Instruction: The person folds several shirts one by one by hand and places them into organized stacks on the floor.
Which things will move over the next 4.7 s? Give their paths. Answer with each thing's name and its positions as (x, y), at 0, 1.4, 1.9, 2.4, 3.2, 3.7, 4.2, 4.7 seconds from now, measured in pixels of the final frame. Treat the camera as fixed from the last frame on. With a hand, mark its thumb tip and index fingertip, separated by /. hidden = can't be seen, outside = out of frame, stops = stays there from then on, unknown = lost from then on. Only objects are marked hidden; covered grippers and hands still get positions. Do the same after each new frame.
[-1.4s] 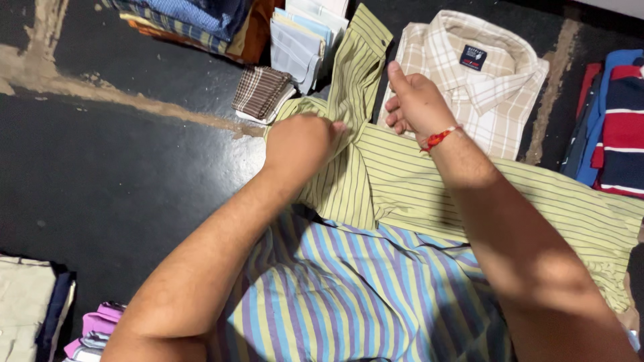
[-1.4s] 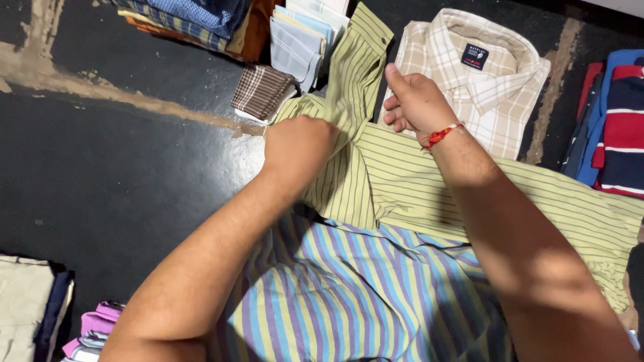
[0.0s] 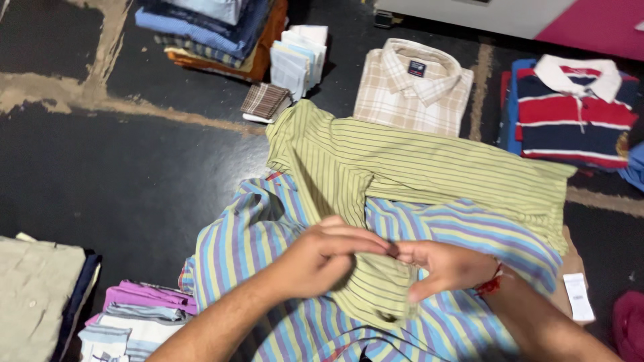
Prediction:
green striped shirt: (408, 166) (397, 169) (357, 165) stops
brown checked and white handkerchief bundle: (265, 103) (263, 96) (258, 97) (273, 78) (288, 73) (300, 66) (278, 59) (284, 54)
stack of pale handkerchiefs: (299, 60) (299, 60) (271, 59) (281, 56) (293, 52) (303, 92) (313, 70) (304, 74)
left hand: (342, 258)/(379, 253) (250, 129)/(257, 92) (245, 109)/(245, 95) (263, 79)/(254, 66) (287, 61)/(266, 42) (288, 45)/(277, 61) (275, 50)/(255, 65) (274, 36)/(248, 47)
right hand: (409, 298)/(375, 254) (461, 145)/(470, 123) (270, 86)/(281, 26) unknown

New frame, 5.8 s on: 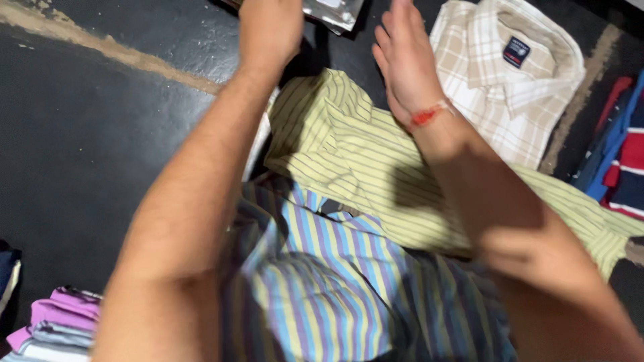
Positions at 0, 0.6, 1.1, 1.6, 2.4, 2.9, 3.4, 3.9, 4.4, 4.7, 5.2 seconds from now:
green striped shirt: (413, 186) (468, 182) (453, 181) (461, 178) (504, 188) (509, 188) (433, 157) (420, 150) (414, 147) (430, 164) (463, 181)
brown checked and white handkerchief bundle: (329, 2) outside stops
left hand: outside (342, 133)/(380, 82) (336, 113)/(354, 81) (508, 147)/(516, 108) (417, 185)/(430, 136) (466, 162)/(453, 142) (454, 161)/(442, 125) (451, 224)/(421, 225) (402, 181)/(413, 175) (449, 199)/(466, 174) (457, 159)/(451, 156)
right hand: (407, 8)/outside (620, 222)/outside (588, 213)/(605, 224) (586, 212)/(615, 191) outside outside (530, 200)/(560, 172) (520, 211)/(521, 194) (511, 201)/(514, 204) (515, 205)/(512, 196) (521, 195)/(540, 167)

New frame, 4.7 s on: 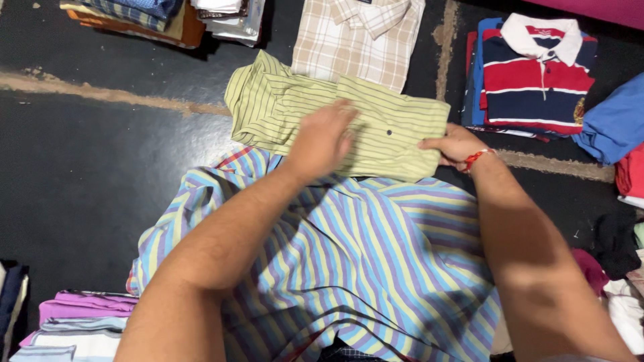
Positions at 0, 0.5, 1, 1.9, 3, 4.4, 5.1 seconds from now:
green striped shirt: (342, 121) (355, 120) (312, 115) (325, 126) (324, 118) (475, 63) (427, 84)
beige plaid shirt: (357, 38) (357, 38) (357, 38) (357, 38) (357, 38) (344, 29) (45, 177)
left hand: (349, 138)/(354, 112) (330, 93)/(348, 105) (287, 110)/(280, 108) (293, 112)/(270, 101) (304, 114)/(296, 111) (320, 36)/(313, 17) (29, 237)/(6, 228)
right hand: (420, 144)/(421, 139) (386, 113)/(406, 94) (298, 188)/(307, 124) (355, 120)/(370, 104) (343, 138)/(352, 123) (496, 84)/(500, 63) unknown

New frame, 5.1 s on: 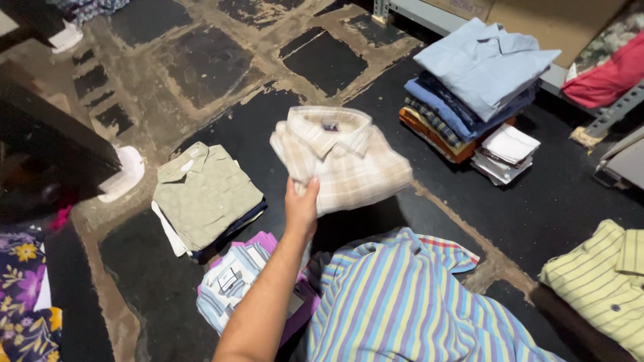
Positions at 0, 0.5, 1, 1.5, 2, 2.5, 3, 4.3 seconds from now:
green striped shirt: outside (636, 286) (537, 230) (548, 221) (550, 226) (567, 233) (525, 234) (530, 238)
beige plaid shirt: (340, 159) (320, 192) (311, 183) stops
left hand: (316, 182)/(306, 170) (335, 193)/(323, 180) (495, 227)/(479, 215) (524, 222)/(520, 223) (523, 221)/(504, 210) (498, 232)/(477, 197) (453, 191)/(442, 164) (471, 208)/(488, 191)

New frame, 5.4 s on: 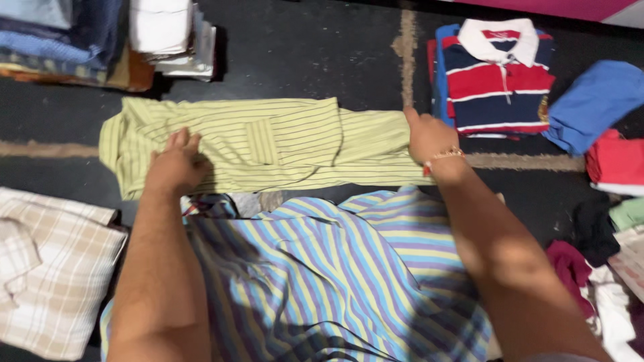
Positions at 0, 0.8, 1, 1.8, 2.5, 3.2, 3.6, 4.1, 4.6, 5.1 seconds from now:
green striped shirt: (277, 146) (265, 147) (267, 149) (294, 158) (291, 155) (300, 154) (288, 155) (291, 154) (290, 125) (298, 124)
left hand: (202, 162)/(198, 134) (168, 154)/(179, 138) (171, 148)/(178, 133) (225, 173)/(220, 148) (326, 194)/(327, 164) (260, 204)/(263, 155) (257, 147)/(257, 142) (202, 142)/(196, 132) (214, 80)/(200, 58) (221, 142)/(231, 134)
right hand: (416, 138)/(411, 111) (442, 149)/(445, 108) (424, 145)/(417, 129) (392, 167)/(398, 126) (404, 169)/(400, 126) (363, 125)/(365, 120) (409, 167)/(402, 114) (424, 148)/(427, 138) (392, 127)/(406, 93) (386, 170)/(389, 143)

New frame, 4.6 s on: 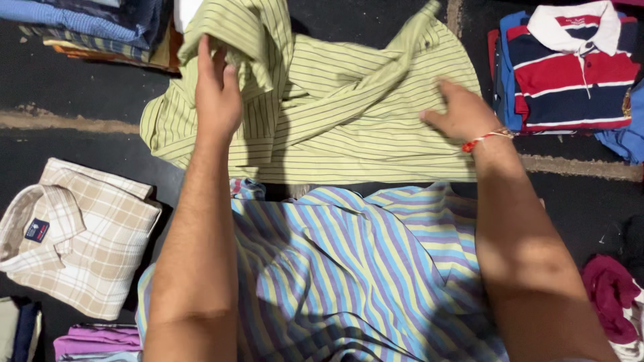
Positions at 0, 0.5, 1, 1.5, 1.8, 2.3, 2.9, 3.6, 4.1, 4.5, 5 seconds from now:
green striped shirt: (312, 111) (320, 110) (319, 115) (320, 102) (328, 108) (317, 108) (326, 127) (321, 126) (323, 122) (322, 122) (316, 132)
left hand: (235, 62)/(221, 39) (242, 128)/(252, 119) (286, 138)/(271, 80) (199, 82)/(185, 71) (222, 138)/(201, 132) (193, 142)/(186, 145) (217, 167)/(209, 165) (203, 147)/(203, 147) (207, 163)/(191, 164) (190, 152)/(174, 162) (190, 143)/(183, 142)
right hand: (421, 115)/(439, 78) (411, 161)/(416, 132) (418, 147)/(409, 126) (459, 96)/(472, 87) (459, 140)/(472, 120) (451, 143)/(474, 123) (457, 168)/(464, 170) (450, 147)/(455, 146) (454, 155)/(473, 142) (459, 166)/(472, 161) (460, 157)/(483, 156)

